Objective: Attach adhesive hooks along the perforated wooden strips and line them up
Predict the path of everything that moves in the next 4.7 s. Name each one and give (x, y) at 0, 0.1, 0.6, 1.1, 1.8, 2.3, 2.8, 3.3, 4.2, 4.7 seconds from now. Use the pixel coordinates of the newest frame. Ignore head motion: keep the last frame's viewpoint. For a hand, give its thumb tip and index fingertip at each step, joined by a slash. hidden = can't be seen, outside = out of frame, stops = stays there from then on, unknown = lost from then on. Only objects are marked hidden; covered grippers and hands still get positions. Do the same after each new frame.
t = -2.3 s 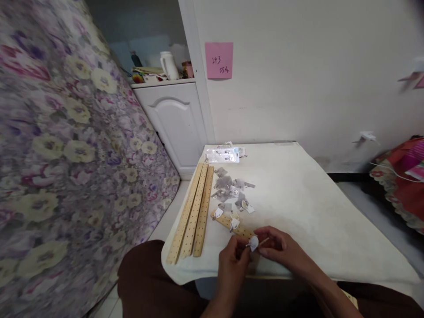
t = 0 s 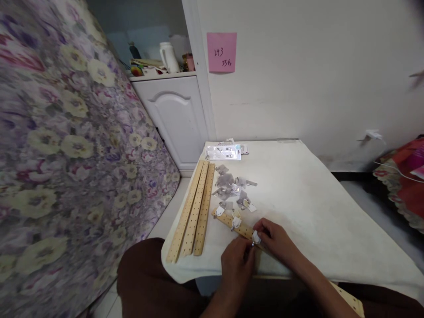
right hand: (261, 234)/(256, 233) (261, 233)/(256, 232) (262, 234)/(256, 233) (262, 233)/(256, 232) (259, 233)/(256, 234) (258, 234)/(256, 234) (259, 232)/(256, 232) (272, 235)/(269, 233) (257, 209)/(255, 204) (263, 208)/(262, 207)

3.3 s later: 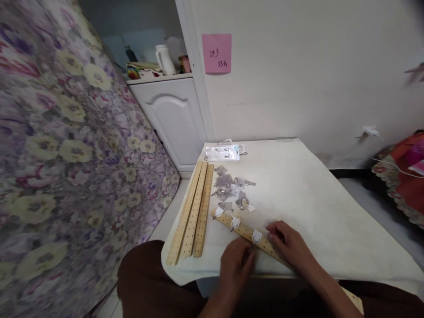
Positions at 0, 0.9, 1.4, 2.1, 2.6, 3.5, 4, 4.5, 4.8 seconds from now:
white adhesive hook: (251, 208) (251, 204) (258, 204) (289, 249) (283, 248) stops
left hand: (251, 253)/(252, 252) (249, 252)/(252, 255) (250, 251)/(252, 254) (281, 278)/(286, 280) (278, 274)/(281, 267) (277, 265)/(282, 264) stops
right hand: (271, 235)/(268, 232) (256, 209)/(255, 204) (262, 207)/(261, 206) (290, 245)/(287, 241) (284, 246)/(281, 242) (285, 246)/(282, 244) stops

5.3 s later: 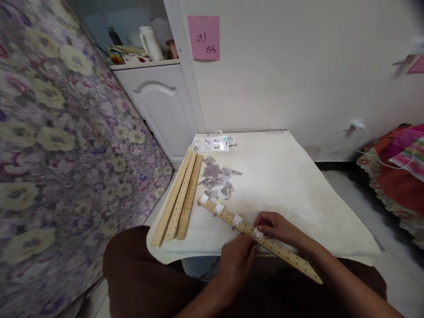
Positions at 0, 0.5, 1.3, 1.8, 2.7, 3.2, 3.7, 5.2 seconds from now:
white adhesive hook: (229, 191) (229, 191) (228, 190) (240, 200) (283, 242) (284, 245) stops
left hand: (252, 248)/(256, 248) (250, 249)/(255, 250) (247, 258)/(250, 257) (245, 257)/(249, 262) (274, 273)/(273, 263) (282, 264)/(287, 259) (280, 253)/(289, 257) (282, 249)/(289, 255)
right hand: (258, 230)/(257, 230) (258, 225)/(259, 228) (229, 195)/(226, 191) (242, 201)/(241, 196) (283, 238)/(282, 239) (285, 241)/(281, 241) (289, 245)/(283, 244) (286, 239)/(280, 240)

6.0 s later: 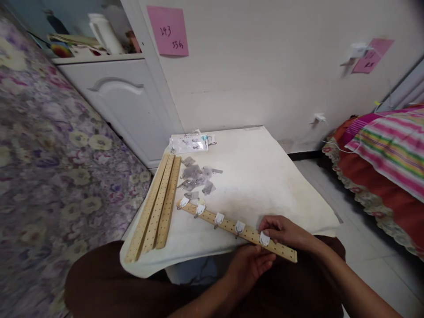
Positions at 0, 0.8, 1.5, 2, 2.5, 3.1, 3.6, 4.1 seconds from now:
white adhesive hook: hidden (194, 196) (193, 199) (197, 197) (204, 198) (240, 216) (252, 245) (259, 255)
left hand: (262, 248)/(267, 245) (262, 252)/(266, 250) (252, 263)/(255, 260) (246, 268)/(250, 260) (248, 268)/(250, 262) (246, 253)/(249, 250) (251, 240)/(252, 245) (259, 251)/(257, 263)
right hand: (264, 235)/(261, 235) (261, 226)/(261, 227) (206, 204)/(195, 200) (205, 202)/(204, 203) (213, 200)/(216, 202) (247, 219)/(249, 226) (258, 247)/(255, 260) (265, 250)/(260, 274)

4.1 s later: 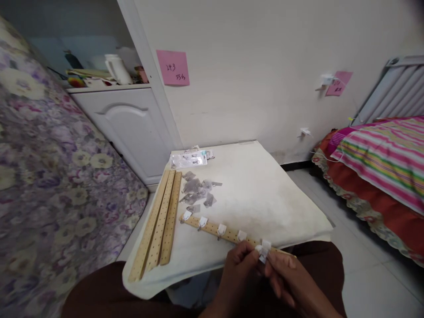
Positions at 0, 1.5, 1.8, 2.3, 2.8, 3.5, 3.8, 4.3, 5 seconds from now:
white adhesive hook: (262, 254) (303, 258) (295, 251) (291, 251) (290, 252) (289, 254) (289, 255) stops
left hand: (262, 253)/(261, 264) (281, 283)/(281, 277) (285, 277)/(287, 264) (289, 268)/(291, 259) (290, 261)/(295, 260) (287, 257)/(295, 261) (287, 258)/(293, 261) (289, 261)/(297, 262) (288, 278)/(289, 270)
right hand: (267, 252)/(265, 277) (304, 251)/(297, 250) (296, 243)/(294, 248) (290, 241)/(290, 248) (288, 242)/(289, 248) (287, 243)/(289, 248) (288, 243)/(289, 248) (302, 250)/(298, 260) (296, 261)/(295, 262)

